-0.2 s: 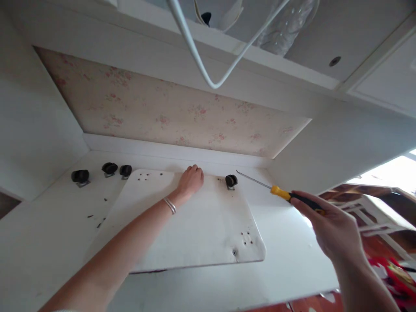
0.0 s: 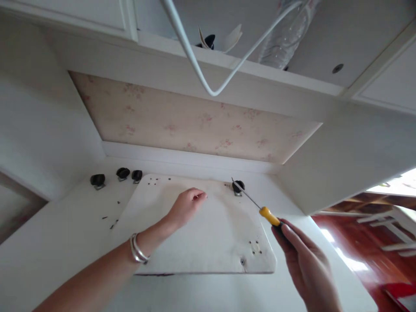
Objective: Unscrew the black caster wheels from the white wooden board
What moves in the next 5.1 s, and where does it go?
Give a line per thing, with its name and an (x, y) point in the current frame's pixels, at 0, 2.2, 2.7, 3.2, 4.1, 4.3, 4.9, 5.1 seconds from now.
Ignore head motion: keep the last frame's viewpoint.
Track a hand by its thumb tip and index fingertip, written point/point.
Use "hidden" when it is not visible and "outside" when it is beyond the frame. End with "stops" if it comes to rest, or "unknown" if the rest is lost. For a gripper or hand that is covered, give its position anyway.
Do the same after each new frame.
yellow and black screwdriver: (270, 217) (237, 177) (236, 176) (236, 171) (244, 174) stops
right hand: (284, 227)/(282, 220) (241, 171)/(242, 162) (236, 168)/(234, 159) (235, 164)/(233, 155) (245, 163)/(245, 158) (245, 152)/(248, 160) (245, 150)/(246, 163) (246, 149)/(247, 161)

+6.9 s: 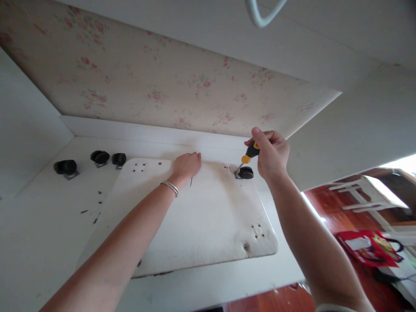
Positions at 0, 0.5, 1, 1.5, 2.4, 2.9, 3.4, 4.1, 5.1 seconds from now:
right hand: (255, 129)/(259, 141) (261, 125)/(259, 143) (254, 127)/(259, 145) (250, 126)/(255, 143) (254, 129)/(258, 140) (250, 136)/(259, 138) (248, 146)/(256, 143) (247, 139)/(251, 138) (248, 147)/(247, 142)

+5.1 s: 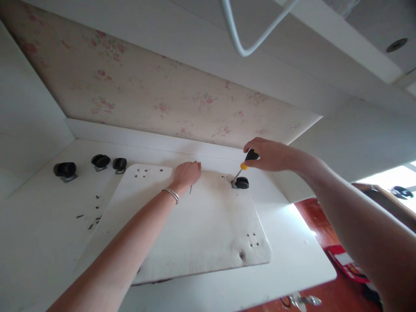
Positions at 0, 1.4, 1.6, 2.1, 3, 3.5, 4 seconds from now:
yellow and black screwdriver: (244, 166) (248, 165) (248, 166) (246, 165) (248, 167) (259, 167) (285, 194)
small dark screw: (233, 182) (233, 182) (233, 182) (232, 181) (233, 181) (230, 177) (245, 165)
right hand: (246, 159)/(245, 155) (245, 152)/(251, 150) (252, 159)/(248, 153) (250, 160)/(246, 155) (251, 162)/(250, 157) (272, 166)/(268, 165) (302, 202)/(303, 200)

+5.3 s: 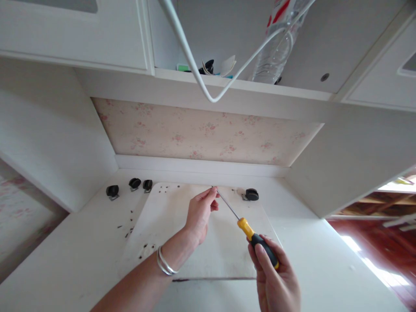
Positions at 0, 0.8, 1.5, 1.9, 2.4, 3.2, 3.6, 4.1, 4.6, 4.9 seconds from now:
yellow and black screwdriver: (246, 228) (289, 229) (280, 204) (276, 196) (272, 192) (270, 188) (267, 186) (268, 185) (266, 184) (263, 181)
black caster wheel: (252, 195) (252, 195) (246, 189) (244, 189) (246, 188) stops
small dark screw: (215, 189) (158, 186) (113, 224) (118, 223) (122, 221) stops
left hand: (218, 189)/(220, 191) (161, 189)/(160, 190) (115, 226)/(113, 231) (121, 226)/(119, 229) (126, 212)/(125, 212) (172, 224)/(170, 219) (153, 226)/(148, 224) (152, 227)/(147, 225) stops
right hand: (261, 245)/(263, 239) (307, 234)/(312, 233) (291, 206)/(296, 205) (287, 196)/(290, 195) (283, 188)/(284, 187) (277, 181)/(279, 181) (275, 180)/(277, 180) (276, 178)/(278, 178) (271, 172)/(275, 174) (265, 169)/(275, 172)

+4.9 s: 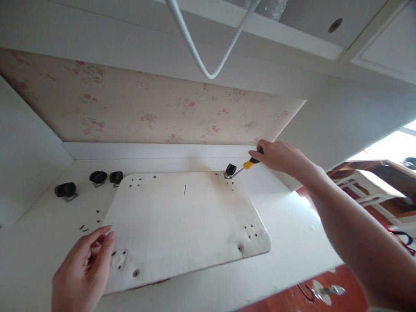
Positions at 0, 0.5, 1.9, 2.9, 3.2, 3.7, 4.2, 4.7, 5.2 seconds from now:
left hand: (114, 237)/(108, 232) (112, 236)/(109, 232) (111, 240)/(108, 234) (112, 240)/(110, 234) (110, 242)/(108, 235) stops
right hand: (251, 151)/(260, 154) (250, 151)/(257, 150) (253, 151)/(256, 150) (253, 154)/(255, 152) (253, 156)/(251, 152) (251, 147)/(251, 150) (248, 143)/(248, 145) (249, 153)/(249, 152) (246, 155)/(246, 150)

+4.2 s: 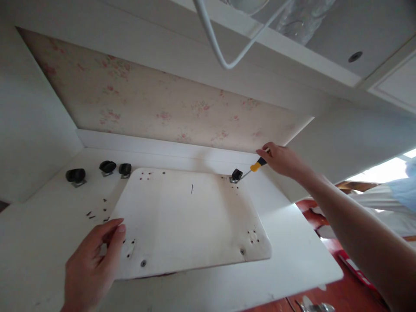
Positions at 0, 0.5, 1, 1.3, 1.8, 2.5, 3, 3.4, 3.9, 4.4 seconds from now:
yellow and black screwdriver: (255, 166) (255, 169) (255, 169) (256, 171) (254, 170) (264, 172) (292, 191) (286, 208) (292, 224) (291, 225)
left hand: (124, 229)/(119, 224) (124, 228)/(120, 223) (125, 230)/(122, 223) (125, 229)/(122, 223) (124, 230)/(122, 223) (125, 230)/(125, 224) (145, 228)/(143, 222) (240, 205)/(236, 210) (241, 188)/(240, 189) (244, 188)/(243, 190)
right hand: (260, 152)/(259, 153) (260, 160)/(259, 160) (258, 162)/(257, 157) (260, 162)/(256, 158) (254, 160)/(255, 154) (278, 169)/(272, 165) (295, 203)/(294, 201) (289, 222)/(285, 216) (298, 240)/(290, 232) (296, 240)/(289, 233)

